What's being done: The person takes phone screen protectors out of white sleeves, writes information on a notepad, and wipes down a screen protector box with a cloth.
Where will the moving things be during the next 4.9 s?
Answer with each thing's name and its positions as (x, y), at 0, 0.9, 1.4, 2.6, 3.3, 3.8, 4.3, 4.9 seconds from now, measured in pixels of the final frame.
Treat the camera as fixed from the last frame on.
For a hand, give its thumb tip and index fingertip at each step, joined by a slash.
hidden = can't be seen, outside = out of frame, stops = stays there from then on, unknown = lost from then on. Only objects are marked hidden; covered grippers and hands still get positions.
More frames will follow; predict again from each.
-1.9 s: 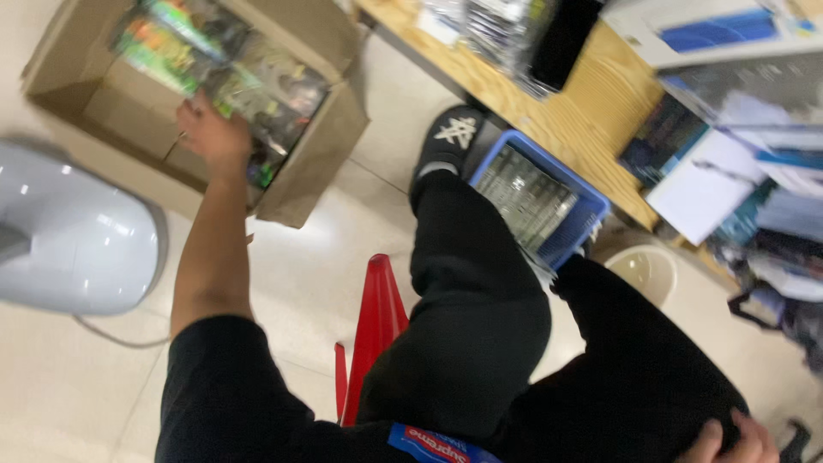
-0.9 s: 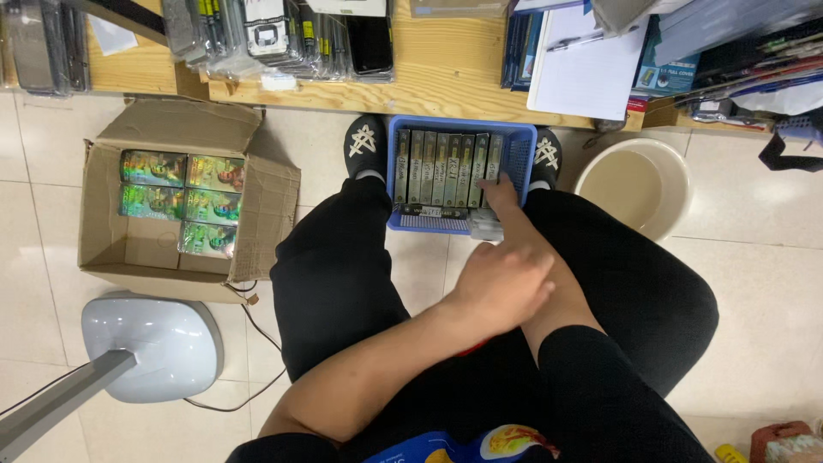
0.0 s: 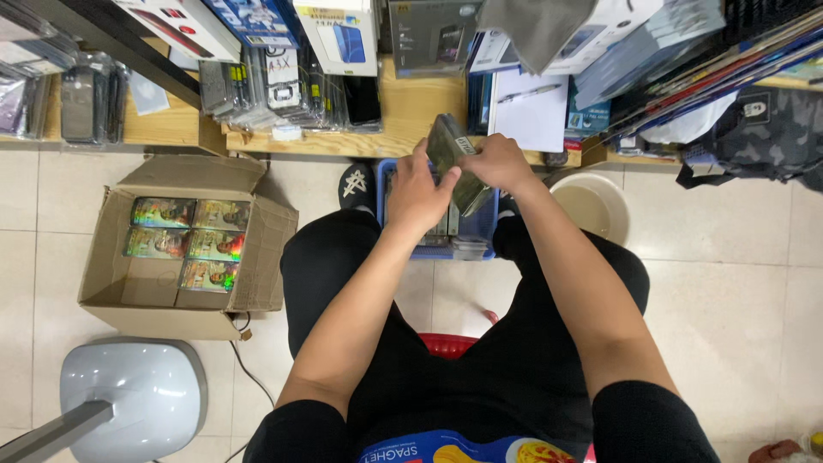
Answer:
holographic screen protector box: (458, 163) (429, 111) (445, 137) (398, 108) (434, 143) (400, 111) (482, 180) (473, 182)
gray cleaning cloth: (534, 26) (532, 2) (577, 58) (495, 139) (467, 124) (479, 172) (572, 118) (556, 120)
left hand: (456, 174)/(421, 148) (403, 89)/(445, 89) (431, 113)/(466, 115) (374, 90)/(397, 84) (405, 107)/(443, 108) (396, 95)/(393, 61) (495, 193)/(513, 141) (486, 185)/(504, 132)
right hand: (460, 165)/(480, 178) (552, 31)/(560, 40) (568, 89)/(579, 88) (533, 134)/(509, 115) (429, 206)/(420, 147) (507, 164)/(495, 148) (564, 166)/(517, 122) (549, 128)/(515, 107)

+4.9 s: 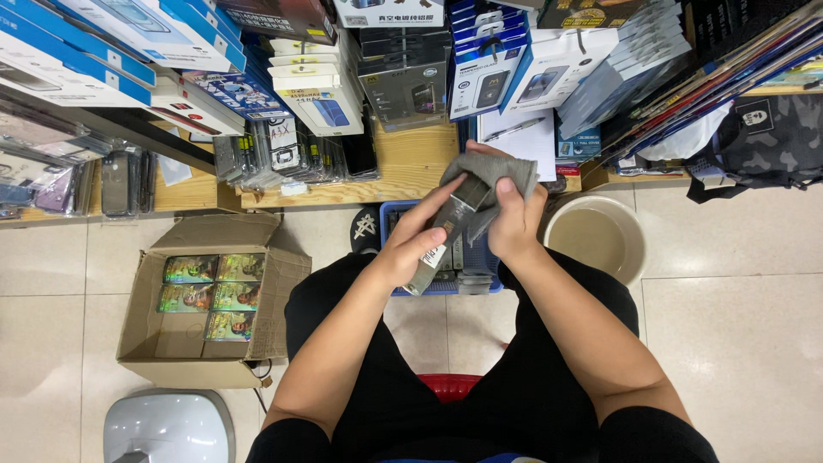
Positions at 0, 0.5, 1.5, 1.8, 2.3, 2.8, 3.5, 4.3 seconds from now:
holographic screen protector box: (445, 231) (434, 212) (434, 201) (388, 170) (368, 154) (422, 190) (366, 156) (404, 170)
gray cleaning cloth: (492, 180) (483, 164) (467, 158) (437, 229) (465, 207) (438, 159) (459, 201) (405, 221)
left hand: (449, 238)/(466, 184) (402, 188)/(413, 171) (405, 172)/(407, 143) (355, 157)/(357, 134) (322, 152)/(364, 128) (406, 170)/(440, 153) (351, 144)/(353, 132) (383, 154)/(375, 131)
right hand: (502, 180)/(471, 161) (471, 185)/(474, 161) (474, 189)/(460, 136) (444, 248)/(418, 203) (499, 186)/(475, 172) (426, 222)/(403, 174) (492, 191)/(472, 177) (417, 279)/(391, 238)

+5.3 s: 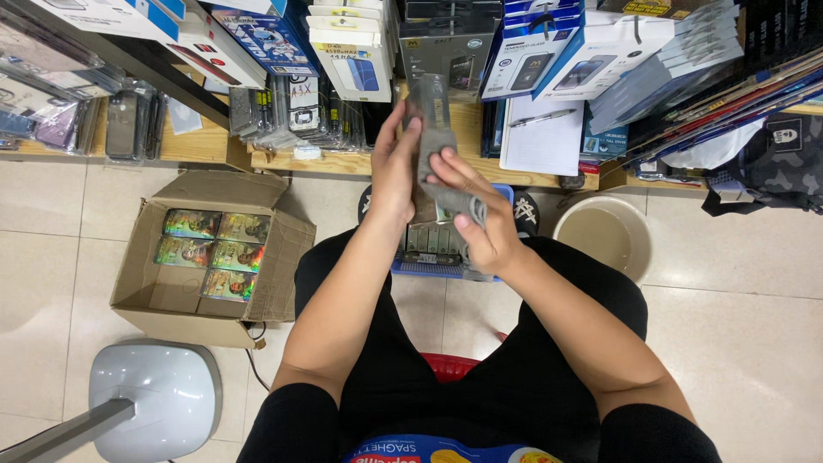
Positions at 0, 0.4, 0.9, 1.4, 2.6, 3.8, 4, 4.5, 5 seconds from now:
holographic screen protector box: (431, 148) (406, 133) (471, 173) (436, 155) (423, 151) (448, 168) (436, 155) (468, 205) (458, 190)
gray cleaning cloth: (447, 180) (456, 223) (535, 119) (442, 181) (436, 186) (449, 187) (443, 216) (495, 157) (509, 136)
left hand: (414, 125)/(401, 106) (386, 124)/(368, 98) (469, 149)/(456, 128) (391, 131)/(444, 131) (388, 124)/(430, 121) (438, 137)/(438, 120) (420, 116)/(416, 103) (466, 151)/(455, 136) (453, 147)/(442, 143)
right hand: (462, 216)/(435, 174) (470, 234)/(432, 207) (536, 175)/(517, 116) (425, 245)/(402, 203) (426, 243)/(405, 202) (459, 238)/(431, 209) (466, 270)/(427, 236) (501, 171)/(483, 131) (524, 158)/(495, 117)

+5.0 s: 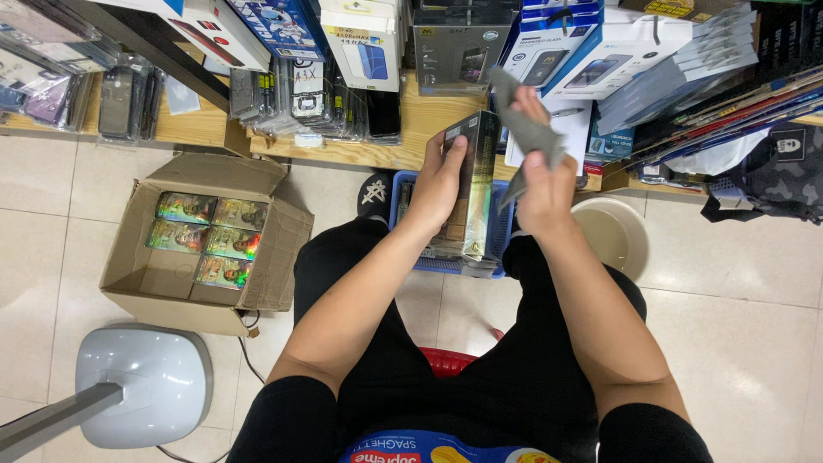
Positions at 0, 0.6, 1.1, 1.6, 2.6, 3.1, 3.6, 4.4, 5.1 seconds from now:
holographic screen protector box: (465, 184) (437, 159) (394, 131) (449, 125) (490, 171) (473, 172) (486, 157) (479, 154) (481, 179)
gray cleaning cloth: (525, 131) (447, 177) (524, 180) (506, 171) (558, 140) (515, 150) (553, 154) (541, 154) (518, 184)
left hand: (463, 139)/(451, 135) (445, 116)/(433, 117) (356, 91)/(403, 115) (465, 135)/(366, 80) (484, 203)/(505, 149) (469, 191)/(490, 156) (474, 182)/(491, 138) (474, 186)/(488, 132) (480, 217)/(504, 143)
right hand: (540, 154)/(510, 111) (464, 225)/(436, 194) (573, 178)/(546, 157) (560, 148)/(518, 141) (551, 209)/(525, 146) (510, 206)/(494, 158) (557, 149)/(532, 135) (554, 156)/(532, 137) (533, 150)/(503, 193)

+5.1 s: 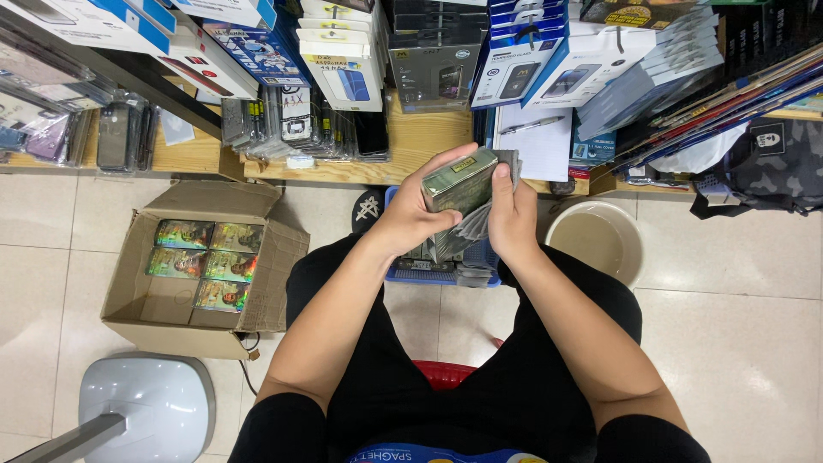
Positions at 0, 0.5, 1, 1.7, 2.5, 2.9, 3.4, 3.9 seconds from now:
holographic screen protector box: (459, 190) (463, 192) (463, 194) (442, 195) (446, 184) (424, 168) (395, 147) (414, 157)
gray cleaning cloth: (495, 193) (506, 182) (501, 179) (451, 161) (458, 152) (445, 162) (477, 185) (524, 48)
left hand: (462, 227)/(478, 154) (454, 222)/(465, 152) (448, 215)/(470, 165) (442, 184)/(446, 187) (441, 191)/(461, 170) (439, 184)/(434, 193) (403, 157)/(385, 117) (422, 169)/(414, 128)
right hand: (507, 160)/(482, 203) (501, 164)/(499, 180) (505, 175)/(500, 175) (455, 220)/(434, 186) (468, 196)/(441, 152) (449, 228)/(425, 198) (514, 145)/(509, 160) (554, 52)/(555, 47)

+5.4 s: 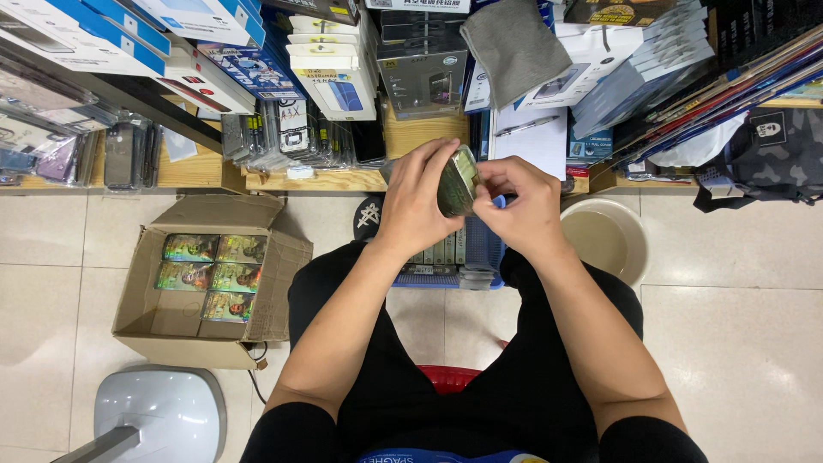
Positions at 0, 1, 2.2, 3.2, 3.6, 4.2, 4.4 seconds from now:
holographic screen protector box: (457, 181) (467, 184) (452, 194) (397, 151) (363, 142) (414, 165) (412, 145)
stack of screen protectors in white sleeves: hidden hidden hidden (470, 171) (487, 145) (552, 117) (542, 131)
left hand: (455, 216)/(457, 147) (468, 224)/(463, 174) (474, 205)/(423, 175) (430, 179)/(480, 141) (399, 194)/(440, 113) (436, 180)/(402, 168) (432, 161)/(399, 149)
right hand: (483, 191)/(478, 175) (518, 170)/(492, 151) (469, 230)/(452, 211) (486, 155)/(467, 153) (513, 137)/(506, 128) (604, 119)/(597, 123) (590, 128)/(587, 131)

